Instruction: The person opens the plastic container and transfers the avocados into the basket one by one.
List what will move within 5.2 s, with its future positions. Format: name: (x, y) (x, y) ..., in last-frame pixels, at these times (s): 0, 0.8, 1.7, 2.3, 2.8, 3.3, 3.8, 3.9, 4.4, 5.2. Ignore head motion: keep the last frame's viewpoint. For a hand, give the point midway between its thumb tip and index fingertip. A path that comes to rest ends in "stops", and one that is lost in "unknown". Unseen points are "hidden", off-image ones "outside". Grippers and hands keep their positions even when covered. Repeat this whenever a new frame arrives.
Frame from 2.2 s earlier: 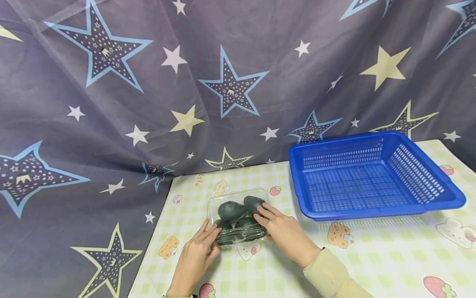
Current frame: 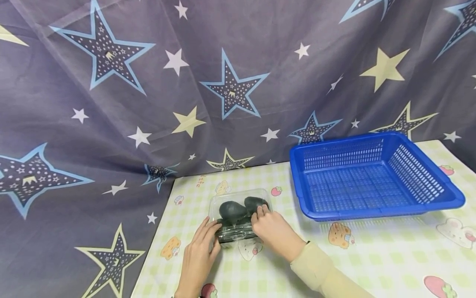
clear plastic clamshell container: (240, 218) (240, 217) (239, 217) (239, 214) (238, 211) (238, 209) (237, 207) (237, 207) stops
left hand: (214, 230) (213, 229) (205, 217) (204, 211) (202, 201) (198, 191) (196, 184) (196, 183) (193, 177) (198, 182)
right hand: (251, 219) (256, 223) (252, 214) (254, 204) (255, 192) (256, 182) (254, 176) (254, 174) (254, 172) (254, 169)

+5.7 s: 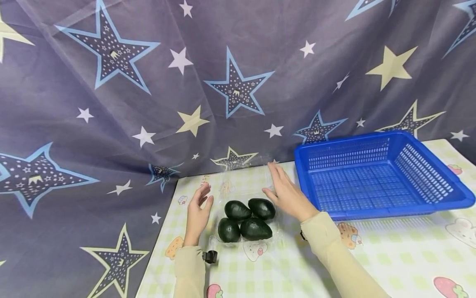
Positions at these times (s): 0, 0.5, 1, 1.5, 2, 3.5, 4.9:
dark green avocado: (262, 209) (262, 209) (262, 209) (260, 208) (260, 208) (289, 191) (328, 191)
left hand: (205, 189) (205, 194) (205, 201) (207, 211) stops
right hand: (259, 175) (254, 187) (254, 203) (251, 211) (250, 213) (277, 192) (314, 190)

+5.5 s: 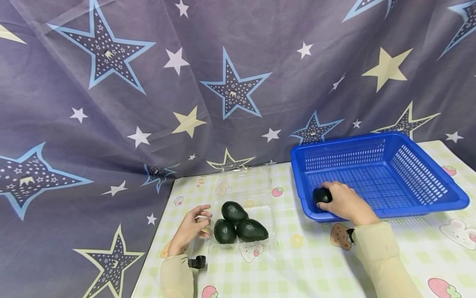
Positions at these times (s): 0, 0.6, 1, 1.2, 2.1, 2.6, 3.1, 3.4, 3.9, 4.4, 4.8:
dark green avocado: (252, 230) (252, 230) (252, 230) (252, 230) (252, 230) (251, 230) (250, 230) (250, 230) (251, 225) (256, 214) (266, 203)
right hand: (312, 194) (307, 190) (287, 184) (275, 185) (244, 210) (241, 219) (240, 231) (240, 232) (241, 227) (246, 214) (255, 202)

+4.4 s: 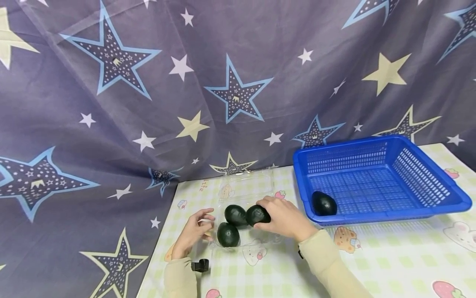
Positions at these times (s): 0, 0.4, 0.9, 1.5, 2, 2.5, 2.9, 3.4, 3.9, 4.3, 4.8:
dark green avocado: (260, 216) (270, 205) (287, 191) (304, 186) (315, 184) (326, 185) (336, 185) (343, 189) (345, 196) (345, 198) (351, 201)
right hand: (249, 217) (258, 204) (277, 190) (291, 184) (303, 181) (315, 180) (324, 181) (332, 186) (334, 193) (335, 191) (327, 185)

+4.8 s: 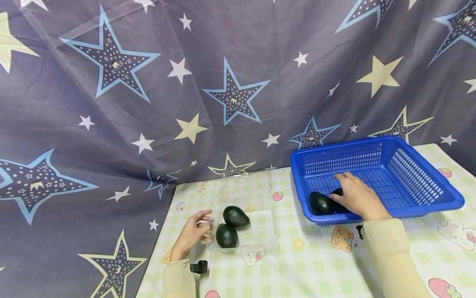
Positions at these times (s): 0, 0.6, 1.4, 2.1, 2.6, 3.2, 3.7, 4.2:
right hand: (324, 185) (301, 183) (271, 187) (251, 202) (239, 207) (229, 214) (227, 218) (227, 217)

